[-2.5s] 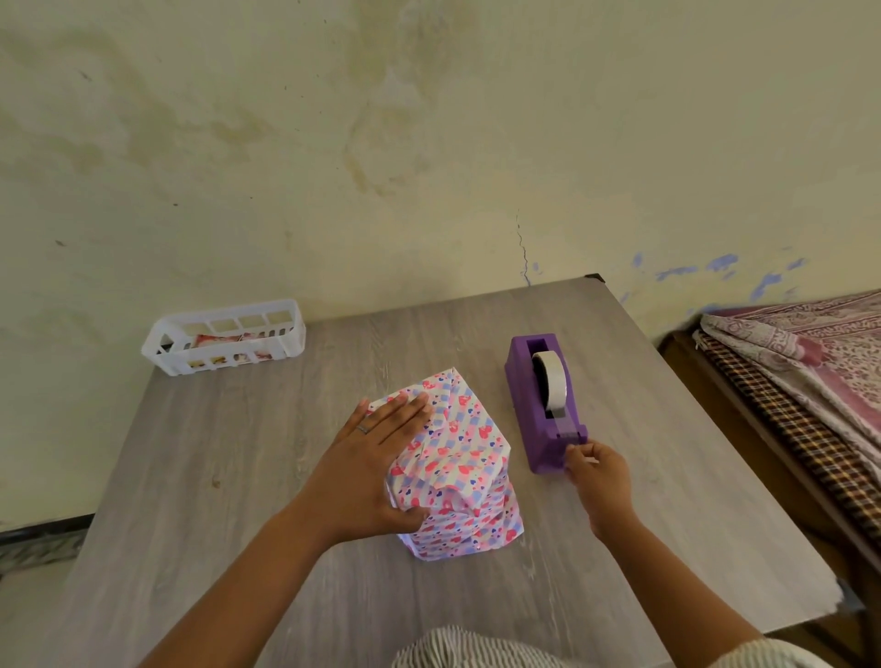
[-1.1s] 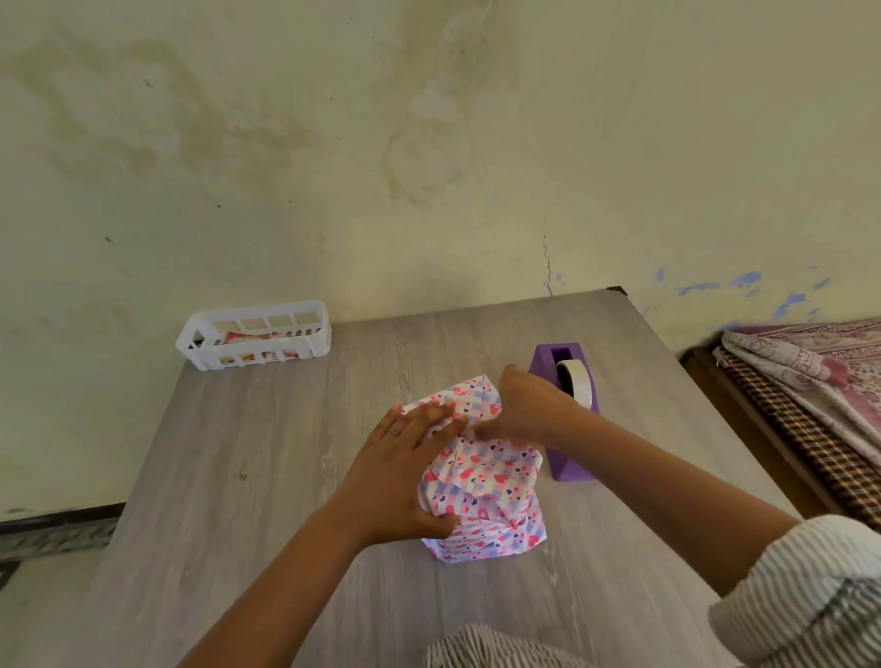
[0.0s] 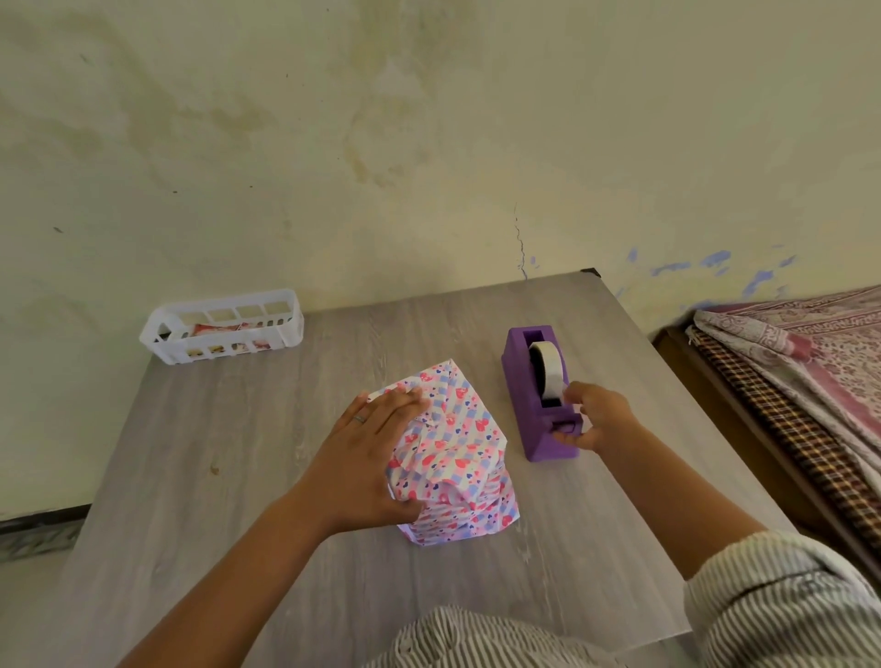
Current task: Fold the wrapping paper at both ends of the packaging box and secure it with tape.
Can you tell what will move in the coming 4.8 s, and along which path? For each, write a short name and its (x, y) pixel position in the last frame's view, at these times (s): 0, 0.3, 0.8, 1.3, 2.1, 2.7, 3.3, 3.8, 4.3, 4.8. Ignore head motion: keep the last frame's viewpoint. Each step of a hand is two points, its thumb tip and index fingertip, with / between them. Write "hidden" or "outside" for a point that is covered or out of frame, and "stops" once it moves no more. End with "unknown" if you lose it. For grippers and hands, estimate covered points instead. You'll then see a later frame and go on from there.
piece of clear tape: hidden (566, 409) (569, 428) (571, 437) (486, 394) (444, 385) hidden hidden hidden hidden
right hand: (562, 402)/(569, 401) (567, 419)/(571, 416) (565, 436)/(569, 432) (569, 443)/(569, 452) (485, 382)/(490, 309) (433, 386)/(471, 345) (573, 425)/(585, 432) (556, 420)/(568, 418) (566, 440)/(563, 437) (564, 450)/(562, 452)

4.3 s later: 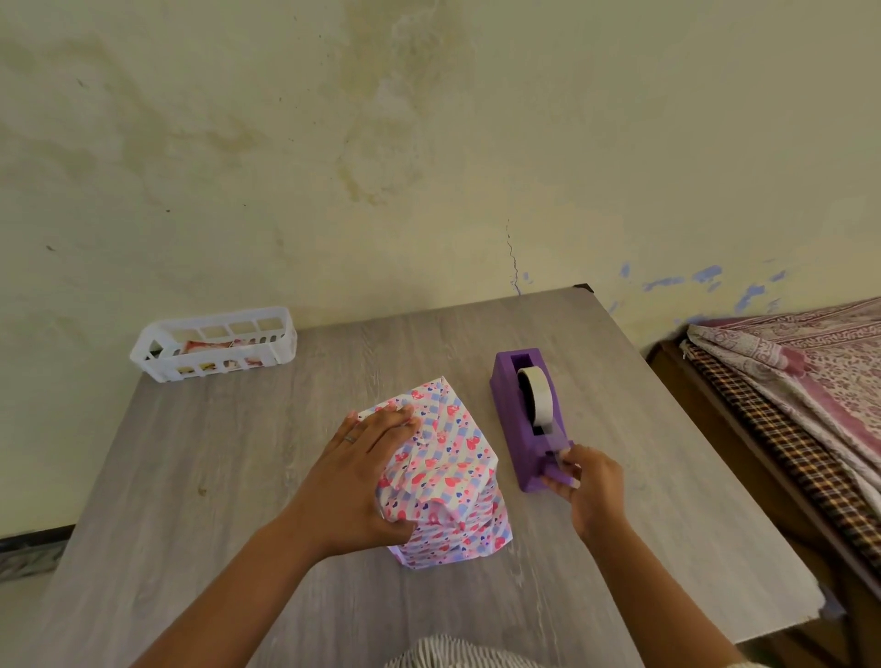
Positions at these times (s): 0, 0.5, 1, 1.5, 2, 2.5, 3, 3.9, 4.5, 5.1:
box in heart-patterned wrapping paper: (439, 474) (440, 473) (441, 471) (434, 476) (433, 490) (435, 479) (410, 486) (409, 467) (425, 498) (428, 501)
piece of clear tape: (557, 446) (560, 460) (562, 479) (413, 413) (384, 433) hidden hidden hidden hidden hidden
left hand: (426, 526)/(417, 421) (429, 528)/(418, 424) (434, 525)/(417, 422) (436, 518)/(369, 393) (436, 523)/(367, 395) (424, 524)/(390, 409) (333, 460)/(337, 410) (374, 451)/(342, 412) (408, 402)/(426, 348) (424, 380)/(422, 376)
right hand: (559, 459)/(556, 456) (557, 469)/(555, 471) (564, 483)/(559, 485) (407, 407)/(416, 353) (380, 436)/(398, 399) (429, 442)/(465, 382) (447, 557)/(472, 506) (458, 444)/(454, 422) (440, 407)/(441, 377) (443, 408)/(446, 418)

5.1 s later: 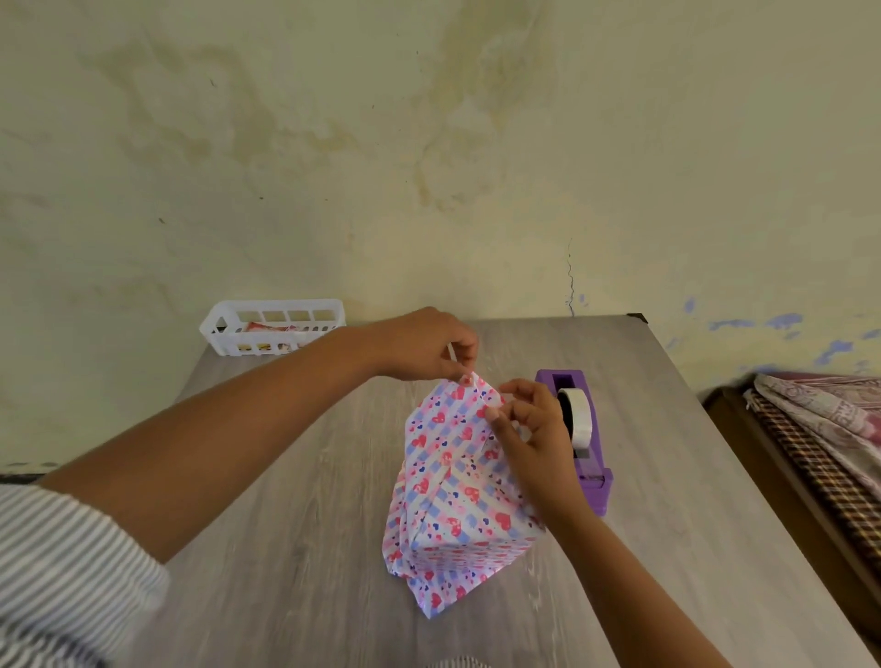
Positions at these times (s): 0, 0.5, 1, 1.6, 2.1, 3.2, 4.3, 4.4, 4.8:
box in heart-patterned wrapping paper: (458, 493) (458, 492) (461, 497) (452, 504) (456, 506) (467, 507) stops
left hand: (470, 376)/(468, 371) (474, 378)/(472, 353) (471, 432)/(468, 420) (469, 430)/(481, 400) (465, 451)/(481, 423) (491, 531)/(482, 444) (488, 536)/(482, 438) stops
right hand: (484, 406)/(486, 415) (490, 413)/(506, 400) (489, 415)/(495, 418) (484, 442)/(507, 410) (485, 438)/(507, 398) (577, 443)/(574, 428) (599, 492)/(595, 478) (598, 494)/(594, 478) (588, 492)/(595, 487)

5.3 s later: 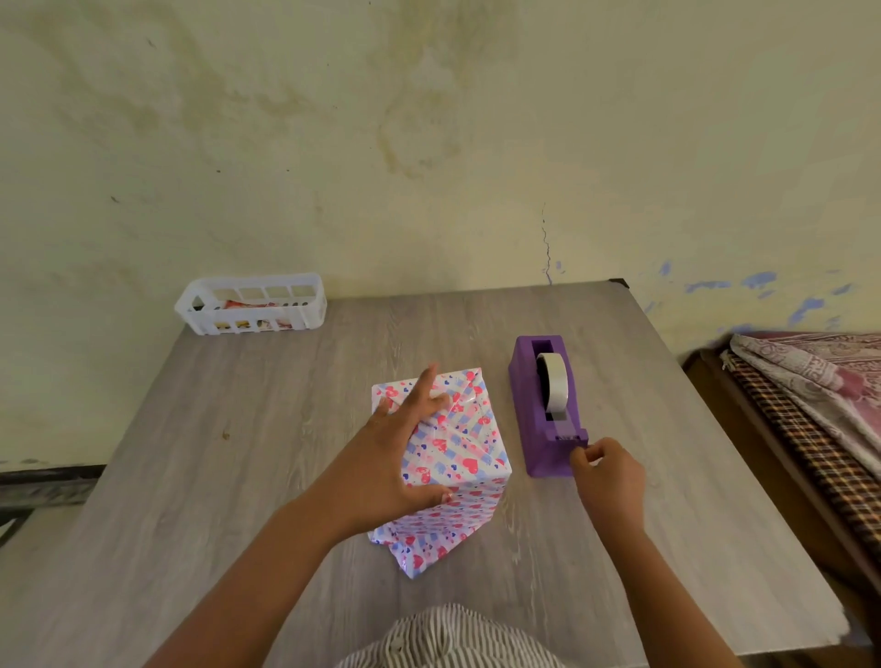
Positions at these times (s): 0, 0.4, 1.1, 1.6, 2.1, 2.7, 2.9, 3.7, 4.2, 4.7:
piece of clear tape: (577, 449) (592, 482) (440, 411) (445, 420) hidden hidden hidden hidden hidden hidden
piece of clear tape: hidden hidden hidden hidden hidden hidden hidden (561, 428) (557, 446) (560, 447)
left hand: (465, 491)/(436, 367) (463, 490)/(417, 353) (468, 499)/(406, 350) (479, 498)/(443, 378) (500, 503)/(447, 380) (495, 502)/(448, 370) (497, 497)/(447, 368) (496, 484)/(446, 367) (495, 487)/(447, 367) (499, 493)/(448, 367)
right hand: (578, 452)/(579, 465) (590, 482)/(599, 488) (439, 408)/(440, 342) (430, 410)/(462, 367) (456, 446)/(484, 394) (565, 421)/(563, 439) (550, 427)/(551, 431) (558, 445)/(564, 436) (550, 453)/(563, 446) (560, 453)/(555, 461)

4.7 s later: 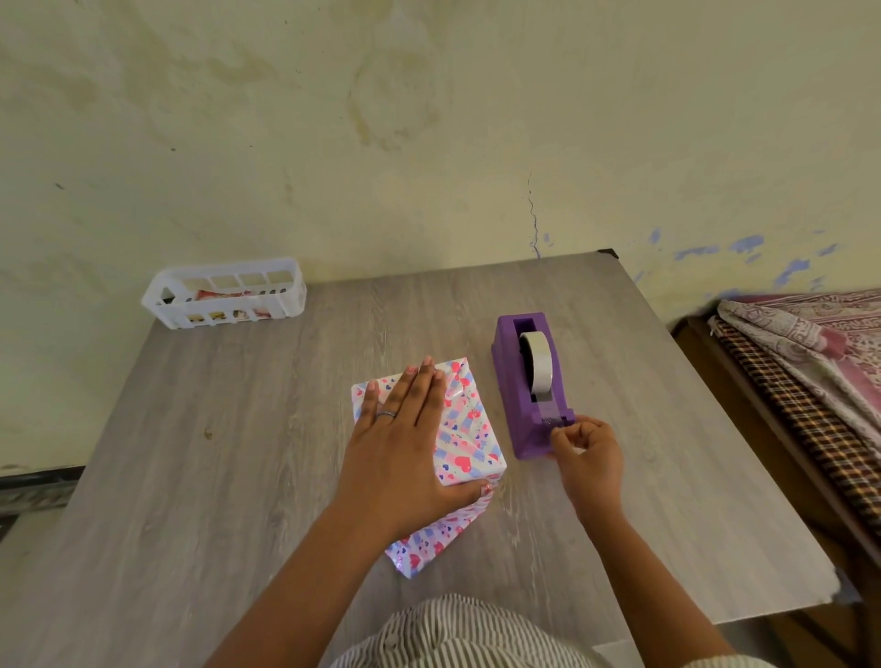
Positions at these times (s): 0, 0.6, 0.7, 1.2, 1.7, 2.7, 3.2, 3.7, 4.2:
piece of clear tape: (556, 428) (523, 382) (482, 387) (452, 388) hidden hidden hidden hidden hidden
piece of clear tape: hidden hidden hidden hidden hidden hidden (548, 407) (547, 426) (549, 429)
right hand: (556, 434)/(551, 443) (527, 377)/(522, 333) (481, 376)/(508, 299) (444, 384)/(470, 336) (458, 387)/(480, 397) (540, 394)/(541, 393) (552, 423)/(554, 413) (546, 433)/(543, 427) (549, 429)/(545, 433)

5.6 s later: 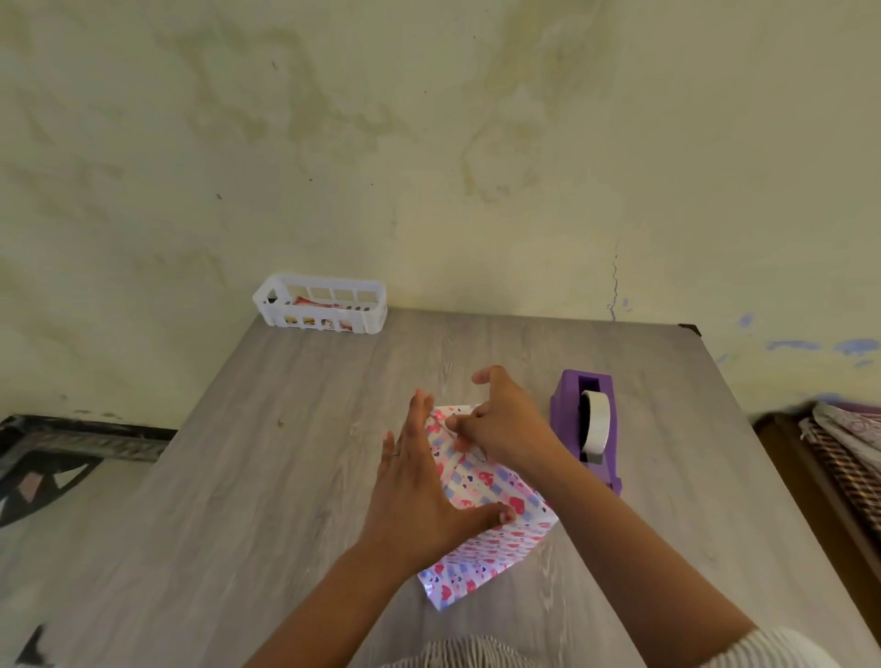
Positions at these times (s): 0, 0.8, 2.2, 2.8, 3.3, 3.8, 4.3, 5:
box in heart-patterned wrapping paper: (478, 503) (475, 498) (463, 447) (448, 459) (465, 455) (460, 436) (442, 413) (441, 425)
left hand: (519, 511)/(428, 385) (505, 511)/(428, 398) (405, 455)/(413, 437) (382, 417)/(398, 427) (410, 333)/(406, 340) (457, 432)/(466, 383) (496, 526)/(486, 453) (479, 565)/(486, 465)
right hand: (448, 415)/(469, 375) (473, 452)/(513, 397) (531, 491)/(522, 462) (515, 440)/(514, 432) (498, 473)/(517, 450) (486, 461)/(515, 444) (536, 381)/(540, 327) (529, 357)/(527, 363)

